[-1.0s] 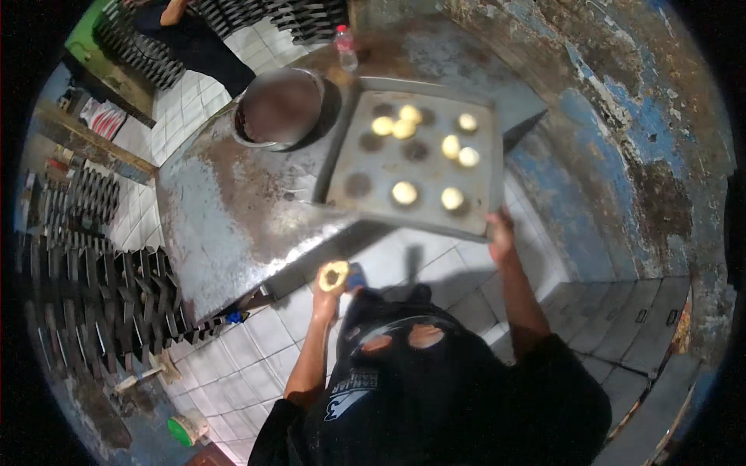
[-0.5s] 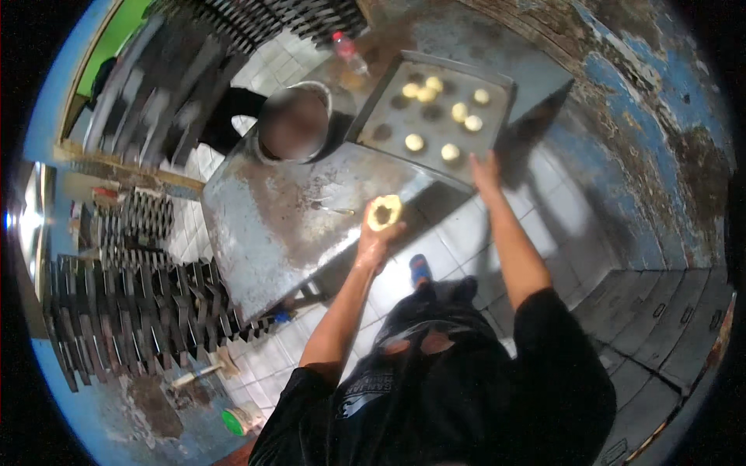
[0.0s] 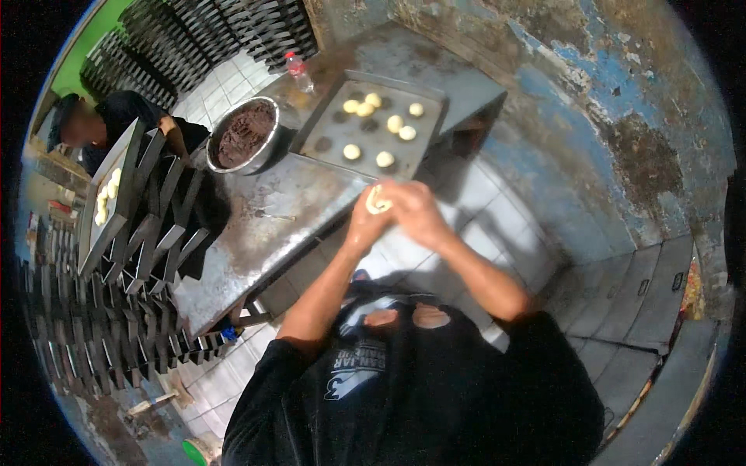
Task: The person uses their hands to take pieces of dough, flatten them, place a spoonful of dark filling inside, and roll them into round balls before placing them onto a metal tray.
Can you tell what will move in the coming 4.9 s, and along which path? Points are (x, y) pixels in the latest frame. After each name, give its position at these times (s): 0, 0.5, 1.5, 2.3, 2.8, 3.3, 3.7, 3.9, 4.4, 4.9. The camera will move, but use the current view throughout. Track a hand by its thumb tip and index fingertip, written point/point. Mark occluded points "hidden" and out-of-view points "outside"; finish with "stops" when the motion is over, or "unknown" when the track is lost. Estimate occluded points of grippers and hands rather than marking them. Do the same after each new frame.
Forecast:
metal baking tray: (371, 126) (371, 126) (371, 126) (371, 126) (366, 142) (209, 162) (113, 208) (115, 216) (126, 217) (126, 217)
pale dough piece: (378, 200) (360, 211) (336, 184) (110, 262) stops
pale dough piece: (395, 123) (395, 123) (395, 123) (395, 123) (395, 123) (395, 123) (395, 123) (395, 123) (91, 177) (225, 180)
left hand: (399, 208)/(389, 190) (382, 216)/(358, 180) (303, 149)/(319, 152) (300, 162)/(289, 162) (305, 165)/(295, 157) (147, 249)/(133, 240) (107, 287)/(103, 291) (109, 297)/(103, 301) (102, 253)/(99, 246) (210, 177)/(222, 180)
right hand: (397, 200)/(384, 189) (377, 206)/(369, 204) (313, 148)/(306, 158) (363, 116)/(374, 101) (440, 181)/(435, 176) (344, 130)/(350, 114) (153, 139)/(156, 129) (139, 137)/(139, 126) (91, 175)/(90, 171) (222, 179)/(222, 172)

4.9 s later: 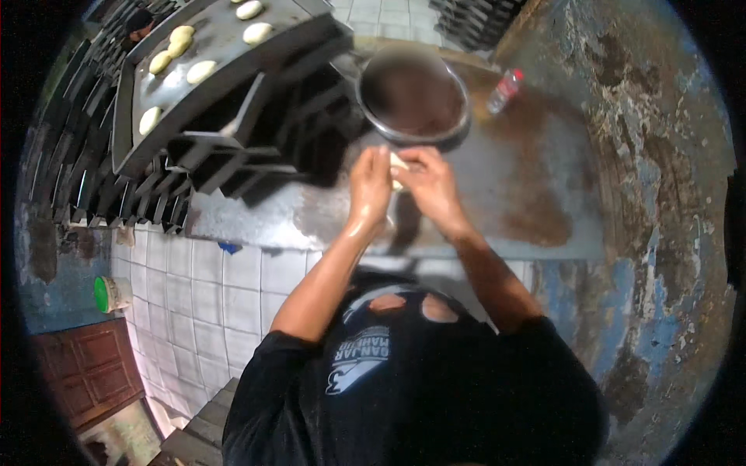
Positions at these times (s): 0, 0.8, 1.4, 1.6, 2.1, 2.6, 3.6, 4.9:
pale dough piece: (396, 170) (349, 207) (372, 161) (367, 157) (363, 161) (411, 198) (358, 193) (199, 46)
metal spoon: hidden (373, 197) (427, 146) (419, 139) (405, 167) hidden hidden hidden
left hand: (382, 148)/(390, 164) (372, 216)/(360, 198) (386, 161)/(377, 146) (382, 156)/(369, 141) (372, 162)/(363, 152) (433, 202)/(424, 195) (348, 177)/(356, 150) (176, 69)/(180, 54)
right hand: (396, 167)/(397, 154) (382, 223)/(380, 218) (442, 145)/(443, 145) (431, 141)/(427, 143) (425, 190)/(420, 175) (445, 202)/(443, 174) (371, 186)/(343, 193) (188, 27)/(197, 26)

